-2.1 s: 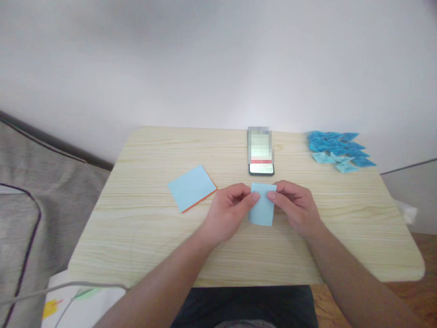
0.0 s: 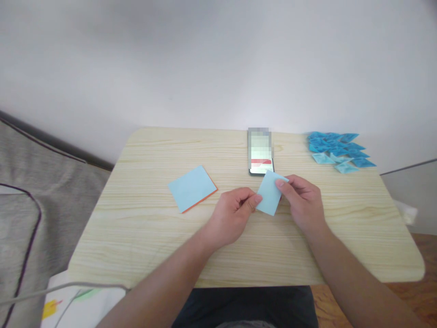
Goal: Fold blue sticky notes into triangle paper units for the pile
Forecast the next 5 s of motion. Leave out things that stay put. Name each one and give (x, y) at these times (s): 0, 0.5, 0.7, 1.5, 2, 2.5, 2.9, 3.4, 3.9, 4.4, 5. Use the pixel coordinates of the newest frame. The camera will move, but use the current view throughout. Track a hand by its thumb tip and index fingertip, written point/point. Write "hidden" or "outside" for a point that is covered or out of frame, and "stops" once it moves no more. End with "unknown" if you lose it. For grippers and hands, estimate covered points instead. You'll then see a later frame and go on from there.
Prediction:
light blue sticky note: (271, 192) (274, 189) (273, 186) (261, 200) (265, 190) (271, 198) (266, 188) (266, 194) (267, 198) (267, 204) (265, 202)
left hand: (263, 197)/(254, 212) (262, 197)/(257, 210) (260, 196)/(255, 208) (253, 191)/(253, 177) (258, 199)/(255, 194) (257, 203)/(262, 195) (258, 203)/(258, 198) (258, 199)/(254, 198) (259, 197)/(256, 192) (262, 203)/(259, 204) (261, 202)/(258, 201)
right hand: (278, 182)/(277, 191) (282, 178)/(283, 191) (281, 179)/(281, 190) (266, 206)/(271, 214) (273, 196)/(272, 192) (274, 208)/(272, 198) (268, 201)/(265, 195) (267, 199)/(274, 183) (267, 197)/(268, 195) stops

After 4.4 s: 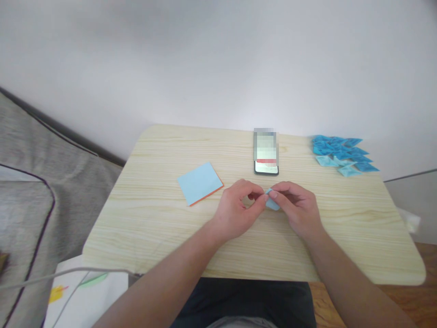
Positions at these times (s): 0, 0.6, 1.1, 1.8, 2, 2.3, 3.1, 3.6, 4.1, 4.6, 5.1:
light blue sticky note: (272, 200) (270, 198) (269, 196) (269, 195) (268, 195) (269, 195) (270, 196) (272, 193) (268, 189) (267, 191) (272, 194)
left hand: (267, 198)/(264, 200) (266, 197)/(263, 197) (268, 196)/(262, 196) (265, 194)/(259, 196) (266, 194)/(258, 198) (266, 194)/(258, 201) (266, 192)/(258, 203) (269, 196)/(255, 208) (266, 193)/(258, 201) (261, 189)/(260, 189) (263, 195)/(262, 194)
right hand: (271, 195)/(271, 194) (273, 195)/(273, 195) (274, 194)/(272, 191) (272, 193)/(271, 190) (273, 193)/(272, 191) (273, 194)/(272, 191) (275, 191)/(276, 193) (277, 189)/(277, 190) (274, 193)/(273, 193) (273, 195)/(273, 193) (274, 198)/(271, 183)

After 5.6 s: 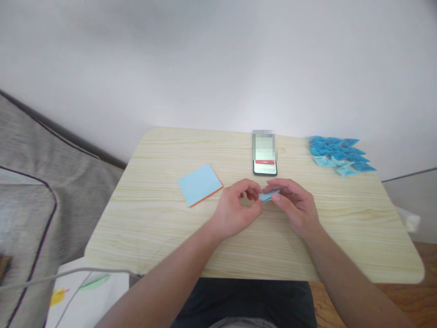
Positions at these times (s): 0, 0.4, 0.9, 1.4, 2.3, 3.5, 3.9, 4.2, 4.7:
light blue sticky note: (269, 195) (269, 195) (269, 192) (270, 195) (268, 202) (265, 202) (272, 201) (274, 204) (267, 212)
left hand: (259, 202)/(263, 195) (258, 201)/(263, 195) (256, 197)/(259, 183) (257, 199)/(261, 195) (256, 196)/(257, 196) (253, 195)/(256, 194) (253, 201)/(271, 191) (258, 207)/(267, 211) (257, 224)/(268, 222)
right hand: (273, 198)/(270, 183) (272, 201)/(271, 183) (269, 204)/(270, 178) (270, 199)/(272, 178) (267, 199)/(268, 197) (269, 197)/(269, 194) (271, 198)/(272, 200) (281, 197)/(280, 188) (281, 228)/(273, 225)

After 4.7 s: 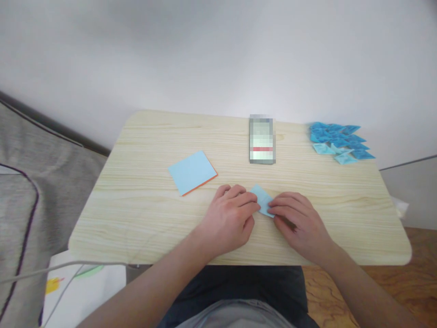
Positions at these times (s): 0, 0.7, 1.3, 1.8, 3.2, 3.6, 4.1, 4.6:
left hand: (252, 212)/(263, 210) (251, 215)/(260, 213) (251, 219)/(264, 210) (253, 223)/(264, 214) (247, 220)/(263, 213) (258, 220)/(262, 218) (261, 211)/(258, 211) (260, 211)/(257, 210)
right hand: (276, 216)/(269, 213) (270, 205)/(273, 206) (270, 205)/(273, 207) (271, 204)/(274, 202) (271, 211)/(271, 202) (272, 216)/(269, 212) stops

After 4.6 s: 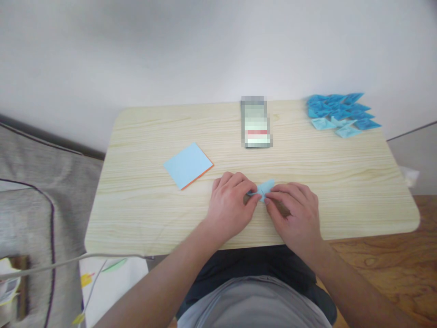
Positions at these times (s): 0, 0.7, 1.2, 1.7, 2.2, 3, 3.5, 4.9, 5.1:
light blue sticky note: (264, 190) (264, 190) (264, 191) (263, 192) (262, 195) (264, 210) (264, 208) (269, 208) (268, 208)
left hand: (259, 196)/(256, 195) (259, 196)/(258, 191) (253, 194)/(260, 193) (247, 194)/(257, 191) (253, 216)/(261, 209) (256, 215)/(258, 207) (257, 216)/(262, 201) (264, 222)/(264, 212) (263, 219)/(261, 210)
right hand: (269, 200)/(268, 197) (269, 201)/(268, 197) (269, 201)/(268, 197) (269, 203)/(264, 194) (275, 199)/(267, 196) (269, 200)/(271, 194) (272, 214)/(269, 202) (277, 216)/(275, 207) (275, 224)/(274, 207)

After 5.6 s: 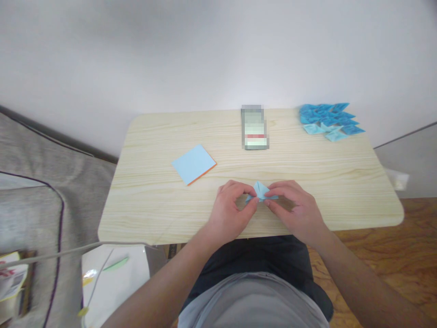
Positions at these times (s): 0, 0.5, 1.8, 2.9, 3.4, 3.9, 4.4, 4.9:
left hand: (256, 199)/(257, 197) (254, 202)/(258, 190) (254, 196)/(255, 198) (246, 192)/(249, 187) (245, 192)/(252, 187) (249, 194)/(252, 186) (250, 200)/(262, 184) (260, 194)/(268, 191)
right hand: (269, 202)/(266, 197) (269, 198)/(267, 199) (267, 200)/(265, 198) (272, 197)/(272, 194) (260, 194)/(269, 191) (270, 195)/(269, 189) (274, 196)/(270, 189) (275, 193)/(272, 186)

